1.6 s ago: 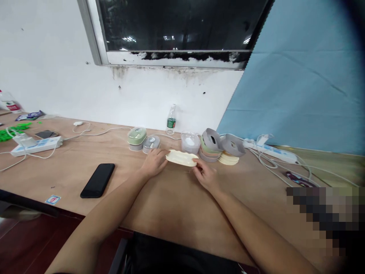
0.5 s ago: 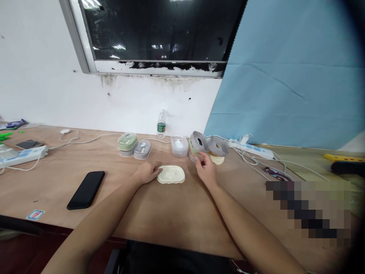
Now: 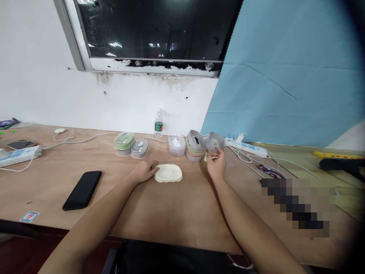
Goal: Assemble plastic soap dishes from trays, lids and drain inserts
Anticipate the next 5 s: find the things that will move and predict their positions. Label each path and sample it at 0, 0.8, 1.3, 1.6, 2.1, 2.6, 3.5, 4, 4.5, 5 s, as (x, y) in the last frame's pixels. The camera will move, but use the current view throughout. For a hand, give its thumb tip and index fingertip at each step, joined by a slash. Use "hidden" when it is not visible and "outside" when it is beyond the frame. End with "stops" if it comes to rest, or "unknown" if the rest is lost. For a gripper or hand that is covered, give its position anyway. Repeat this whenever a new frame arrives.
grey soap tray: (214, 143) (166, 166) (169, 169) (168, 174) (168, 173) (168, 173) (168, 173) (168, 173) (163, 163) (142, 146)
clear plastic lid: (177, 142) (177, 142) (177, 142) (177, 142) (177, 142) (176, 145) (169, 168) (168, 168) (164, 159) (142, 143)
left hand: (158, 168)/(159, 164) (157, 167)/(150, 146) (163, 171)/(162, 164) (159, 169)/(158, 170) (160, 171)/(160, 164) (159, 168)/(156, 152) (161, 163)/(163, 165) (160, 164)/(160, 160) (158, 173)/(159, 154) (146, 152)/(135, 142)
right hand: (209, 154)/(216, 148) (176, 174)/(176, 167) (179, 161)/(178, 165) (177, 166)/(175, 166) (179, 155)/(182, 146) (178, 159)/(181, 155) (177, 164)/(184, 170) (176, 162)/(180, 171) (178, 159)/(178, 166) (177, 160)/(179, 167)

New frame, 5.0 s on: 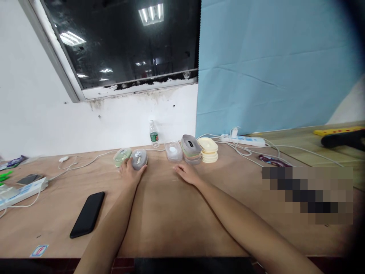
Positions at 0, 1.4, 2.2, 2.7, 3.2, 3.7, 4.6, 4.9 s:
cream drain insert: (208, 144) (208, 145) (167, 183) (172, 181) (171, 183) (171, 183) (171, 183) hidden
grey soap tray: (190, 144) (190, 144) (190, 144) (190, 144) (188, 146) (174, 164) (171, 178) (172, 180)
left hand: (145, 165)/(132, 158) (161, 174)/(161, 171) (154, 170)/(156, 166) (167, 181)/(168, 176) (165, 180)/(166, 174) (162, 177)/(159, 163) (160, 175)/(160, 178) (161, 175)/(161, 179)
right hand: (174, 167)/(178, 174) (208, 155)/(212, 152) (178, 179)/(180, 182) (191, 162)/(194, 150) (189, 162)/(195, 159) (186, 170)/(185, 163) (180, 173)/(176, 168) (180, 173)/(178, 171)

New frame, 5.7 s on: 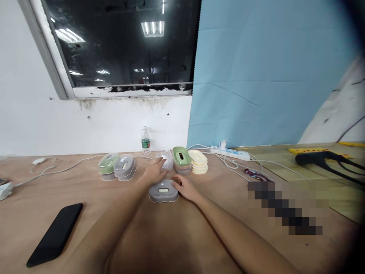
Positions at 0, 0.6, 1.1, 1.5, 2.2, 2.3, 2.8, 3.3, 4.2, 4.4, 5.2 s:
grey soap tray: (163, 191) (163, 191) (163, 191) (163, 191) (163, 191) (163, 191) (166, 191) (166, 191) (164, 187) (163, 187) (153, 182)
clear plastic lid: (165, 158) (161, 153) (154, 169) (152, 169) (164, 183) (165, 183) (165, 185) (165, 185) (164, 182) (163, 182) (153, 178)
left hand: (167, 171)/(166, 160) (157, 163)/(154, 164) (150, 175)/(151, 173) (146, 179)/(147, 175) (151, 179)/(149, 174) (152, 180)/(151, 175) (155, 184)/(153, 179) (155, 186)/(154, 181) (155, 192)/(154, 179) (154, 191)/(154, 179) (156, 192)/(153, 176)
right hand: (172, 183)/(172, 178) (174, 181)/(173, 178) (175, 180)/(175, 174) (176, 178)/(175, 172) (171, 189)/(171, 174) (171, 194)/(170, 175) (172, 195)/(173, 178) (175, 198)/(173, 178) (174, 194)/(173, 177) (174, 194)/(173, 177) (174, 187)/(173, 185)

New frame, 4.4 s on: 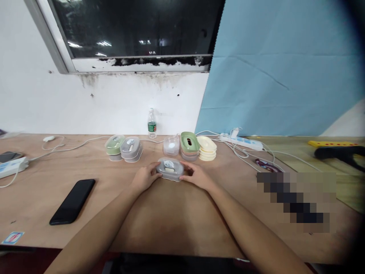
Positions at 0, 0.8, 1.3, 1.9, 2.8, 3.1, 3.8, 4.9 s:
grey soap tray: (169, 170) (160, 165) (150, 158) (148, 155) stops
clear plastic lid: (169, 166) (160, 161) (150, 154) (148, 152) stops
cream drain insert: (207, 143) (207, 143) (207, 145) (208, 147) (168, 172) (172, 177) (165, 191) (165, 191)
green soap tray: (189, 142) (189, 142) (189, 142) (189, 142) (189, 142) (189, 142) (191, 143) (165, 175)
left hand: (161, 174)/(161, 162) (163, 174)/(160, 160) (157, 170)/(158, 161) (156, 171)/(156, 162) (155, 169)/(152, 152) (170, 189)/(171, 175) (168, 183)/(170, 177) (158, 167)/(157, 162)
right hand: (180, 178)/(180, 162) (181, 172)/(180, 170) (207, 155)/(207, 152) (207, 156)/(209, 152) (179, 174)/(181, 174) (182, 167)/(183, 159) (189, 159)/(195, 154) (177, 174)/(186, 182)

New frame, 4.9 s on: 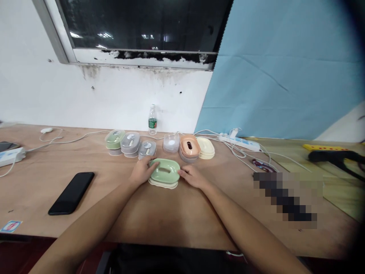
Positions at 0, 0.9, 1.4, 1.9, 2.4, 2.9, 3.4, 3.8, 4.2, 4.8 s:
clear plastic lid: (171, 142) (171, 142) (171, 142) (171, 142) (171, 143) (170, 144) (171, 144) (168, 144) (168, 163) (167, 170)
right hand: (177, 170)/(185, 178) (176, 172)/(186, 179) (173, 175)/(184, 177) (170, 151)/(171, 143) (170, 150)/(170, 148) (171, 150)/(172, 149) (172, 151)/(172, 150) (170, 157)/(175, 155) (184, 164)/(182, 161) (176, 167)/(184, 177)

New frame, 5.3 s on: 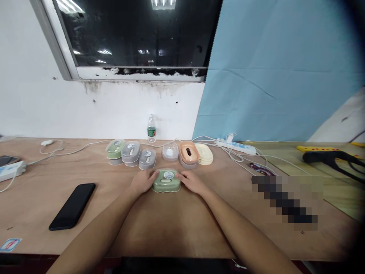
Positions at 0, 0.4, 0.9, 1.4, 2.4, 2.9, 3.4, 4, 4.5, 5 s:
green soap tray: (167, 183) (170, 183) (163, 168) (149, 160) (147, 153) stops
clear plastic lid: (167, 178) (171, 178) (164, 164) (150, 155) (147, 149) stops
cream drain insert: (205, 153) (205, 153) (205, 153) (205, 153) (205, 153) (204, 152) (208, 144) (169, 181) (174, 191) (173, 188)
left hand: (158, 172)/(157, 176) (167, 197)/(167, 170) (161, 183)/(158, 159) (154, 169)/(142, 153) (154, 168)/(150, 157) (163, 182)/(164, 177) (162, 177)/(163, 171) (163, 179)/(163, 176) (170, 190)/(171, 183) (167, 187)/(168, 181)
right hand: (176, 174)/(185, 183) (179, 169)/(187, 178) (184, 165)/(183, 167) (180, 169)/(181, 170) (209, 157)/(207, 157) (204, 162)/(207, 155) (204, 159)/(207, 155) (174, 184)/(172, 175) (193, 162)/(192, 159) (196, 160)/(194, 159)

